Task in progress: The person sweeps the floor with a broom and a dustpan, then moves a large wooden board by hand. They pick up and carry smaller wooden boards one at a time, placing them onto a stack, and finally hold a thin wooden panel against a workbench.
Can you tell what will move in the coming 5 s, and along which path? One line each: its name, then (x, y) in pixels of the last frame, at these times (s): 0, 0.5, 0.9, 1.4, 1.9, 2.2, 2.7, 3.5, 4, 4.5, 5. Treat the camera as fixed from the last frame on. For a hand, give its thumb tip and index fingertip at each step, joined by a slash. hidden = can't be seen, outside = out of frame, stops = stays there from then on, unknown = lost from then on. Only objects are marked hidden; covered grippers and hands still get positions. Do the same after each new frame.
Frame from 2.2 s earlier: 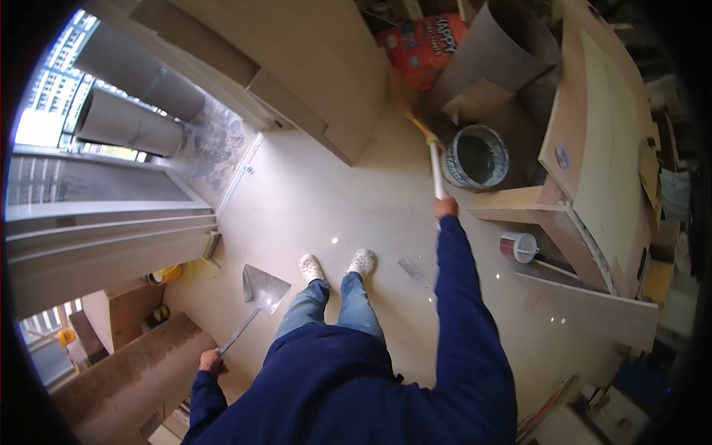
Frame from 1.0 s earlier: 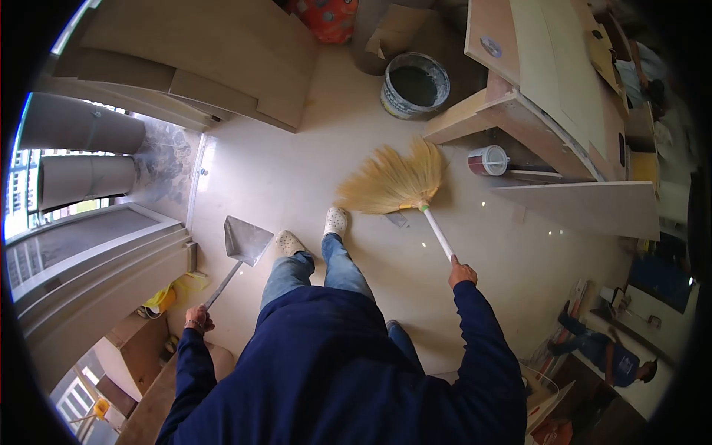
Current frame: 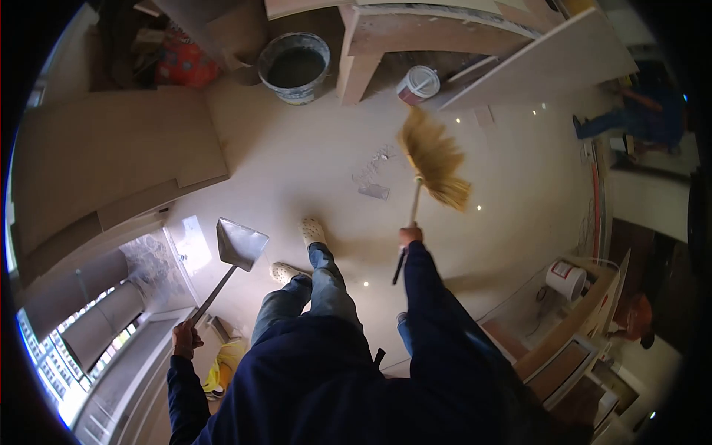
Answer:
straw broom with white handle: (421, 180) (384, 204) (414, 222) (337, 206) (297, 181) (357, 176) (298, 190) (355, 213) (289, 252) (303, 166) (204, 273)
metal dustpan with long handle: (240, 244) (253, 197) (273, 152) (290, 133) (275, 132) (269, 134) (255, 152) (243, 210) (247, 225) (224, 235) (185, 240)
left hand: (190, 319)/(194, 326) (205, 241)/(205, 245) (256, 167)/(254, 168) (312, 157)/(310, 159) (291, 151)/(288, 150) (254, 153)/(252, 150) (281, 159)/(278, 158) (243, 226)/(241, 226) (240, 240)/(239, 241) (211, 266)/(210, 266) (190, 250)/(192, 251)
right hand: (404, 235)/(410, 230) (400, 300)/(406, 285) (384, 289)/(390, 287) (292, 261)/(301, 257) (292, 301)/(307, 283) (335, 303)/(354, 284) (305, 283)/(313, 264) (348, 307)/(360, 288) (344, 352)/(349, 333) (322, 243)/(330, 225) (253, 329)/(256, 313)

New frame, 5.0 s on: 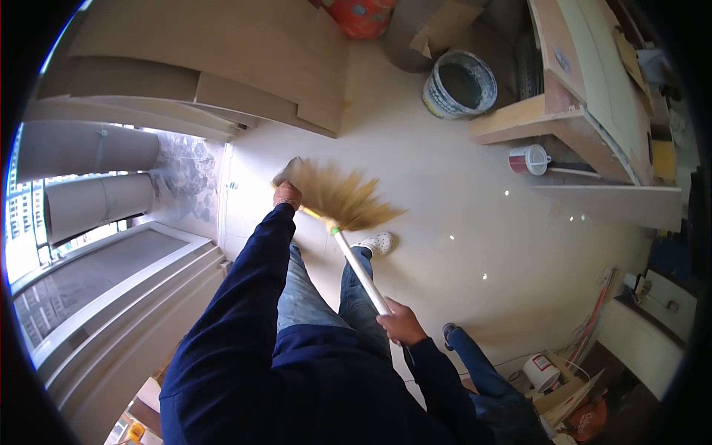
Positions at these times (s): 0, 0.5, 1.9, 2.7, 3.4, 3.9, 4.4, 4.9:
straw broom with white handle: (335, 230) (273, 210) (336, 239) (431, 287) (519, 274) (570, 274) (584, 298) (590, 310)
metal dustpan with long handle: (290, 175) (217, 205) (201, 218) (297, 208) (505, 191) (568, 218) (617, 258) (634, 266)
left hand: (292, 190)/(289, 191) (207, 251)/(209, 252) (197, 252)/(200, 253) (322, 253)/(326, 237) (516, 226)/(517, 218) (561, 250)/(563, 242) (615, 253)/(613, 251) (635, 258)/(633, 258)
right hand: (381, 318)/(382, 301) (304, 351)/(316, 322) (327, 368)/(334, 352) (441, 364)/(436, 367) (523, 347)/(521, 351) (581, 331)/(577, 332) (594, 331)/(592, 330) (606, 331)/(604, 331)

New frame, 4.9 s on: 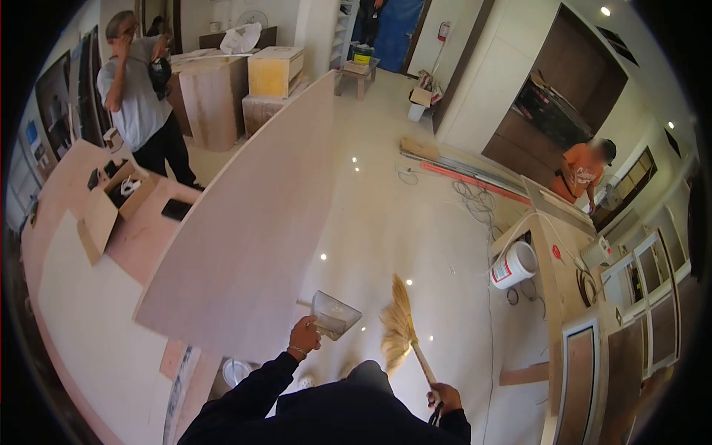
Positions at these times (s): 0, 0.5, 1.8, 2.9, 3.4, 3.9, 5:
straw broom with white handle: (414, 342) (430, 254) (385, 106) (250, 93) (237, 90) (231, 90) (232, 93)
metal dustpan with long handle: (333, 315) (374, 207) (360, 90) (270, 89) (252, 88) (238, 100) (231, 107)
left hand: (314, 326)/(317, 320) (358, 210)/(359, 209) (356, 94)/(355, 95) (285, 89)/(283, 93) (259, 88)/(258, 91) (249, 100)/(246, 102) (239, 106)/(238, 108)
right hand: (434, 386)/(433, 389) (454, 261)/(454, 264) (409, 95)/(408, 98) (261, 68)/(262, 70) (239, 61)/(238, 64) (261, 73)/(262, 75) (227, 69)/(228, 71)

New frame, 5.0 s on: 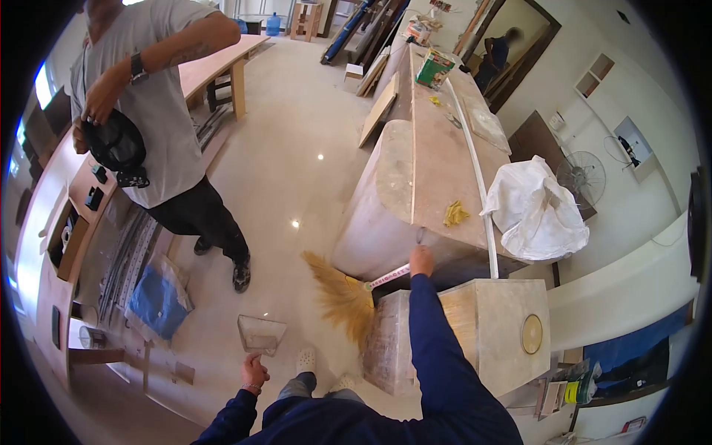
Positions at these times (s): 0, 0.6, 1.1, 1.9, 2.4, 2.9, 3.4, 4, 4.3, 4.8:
straw broom with white handle: (368, 286) (340, 275) (381, 105) (445, 151) (451, 208) stops
metal dustpan with long handle: (261, 335) (290, 323) (301, 323) (300, 321) (338, 319) (343, 304) (356, 305) (349, 302) stops
left hand: (256, 359)/(260, 355) (272, 357)/(276, 351) (286, 353)/(291, 349) (304, 344)/(306, 341) (343, 321)/(342, 320) (377, 289)/(374, 290) (370, 299)/(370, 289) outside outside outside
right hand: (416, 247)/(419, 248) (391, 242)/(389, 246) (477, 242)/(472, 234) (437, 266)/(452, 257) (409, 412)/(423, 408) outside outside (439, 432)/(438, 428) (400, 444)/(400, 440) outside

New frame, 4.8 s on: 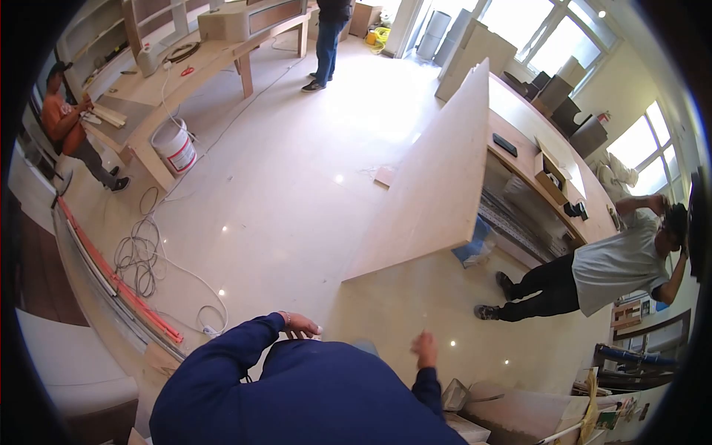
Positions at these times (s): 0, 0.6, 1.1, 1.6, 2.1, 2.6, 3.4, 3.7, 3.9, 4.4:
large wooden board: (436, 189) (436, 189) (436, 189) (444, 148) (436, 133) (414, 135) (389, 94) (390, 79) (385, 62) (378, 32)
left hand: (320, 333)/(316, 335) (283, 228)/(277, 228) (321, 164)/(316, 166) (475, 110)/(488, 109) (457, 103)/(463, 98) (442, 93)/(444, 87) (402, 60)/(406, 54) (404, 47)/(406, 43) (392, 34)/(397, 29) (380, 20)/(379, 14)
right hand: (423, 333)/(420, 334) (384, 255)/(389, 258) (389, 242)/(395, 256) (416, 222)/(418, 237) (406, 215)/(415, 236) (416, 244)/(417, 256) (389, 162)/(393, 172) (379, 126)/(381, 135) (371, 93)/(375, 99) (360, 46)/(363, 49)

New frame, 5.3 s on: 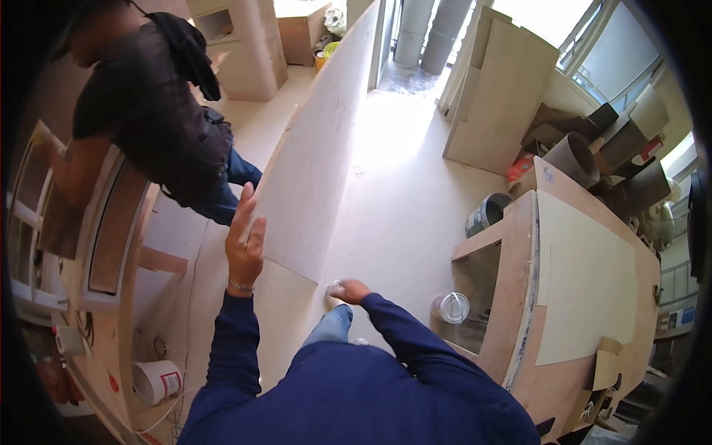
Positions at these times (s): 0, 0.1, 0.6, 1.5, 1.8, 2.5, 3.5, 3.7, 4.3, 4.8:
large wooden board: (315, 167) (310, 156) (312, 82) (333, 97) (328, 100) (350, 4) (357, 15) (362, 10) (397, 10) (410, 10)
left hand: (260, 220)/(258, 199) (257, 217)/(255, 196) (239, 150)/(229, 135) (232, 102)/(212, 134) (228, 116)/(211, 144) (339, 3)/(326, 9) (349, 12)/(343, 25) (353, 12)/(347, 24) (377, 5)/(378, 5) (397, 23)/(394, 34)
right hand: (330, 294)/(338, 286) (360, 301)/(369, 296) (460, 271)/(461, 280) (397, 90)/(396, 96) (395, 69)/(397, 76) outside/(361, 7) outside/(371, 2) (384, 0)/(374, 0) outside (404, 3)/(398, 3)

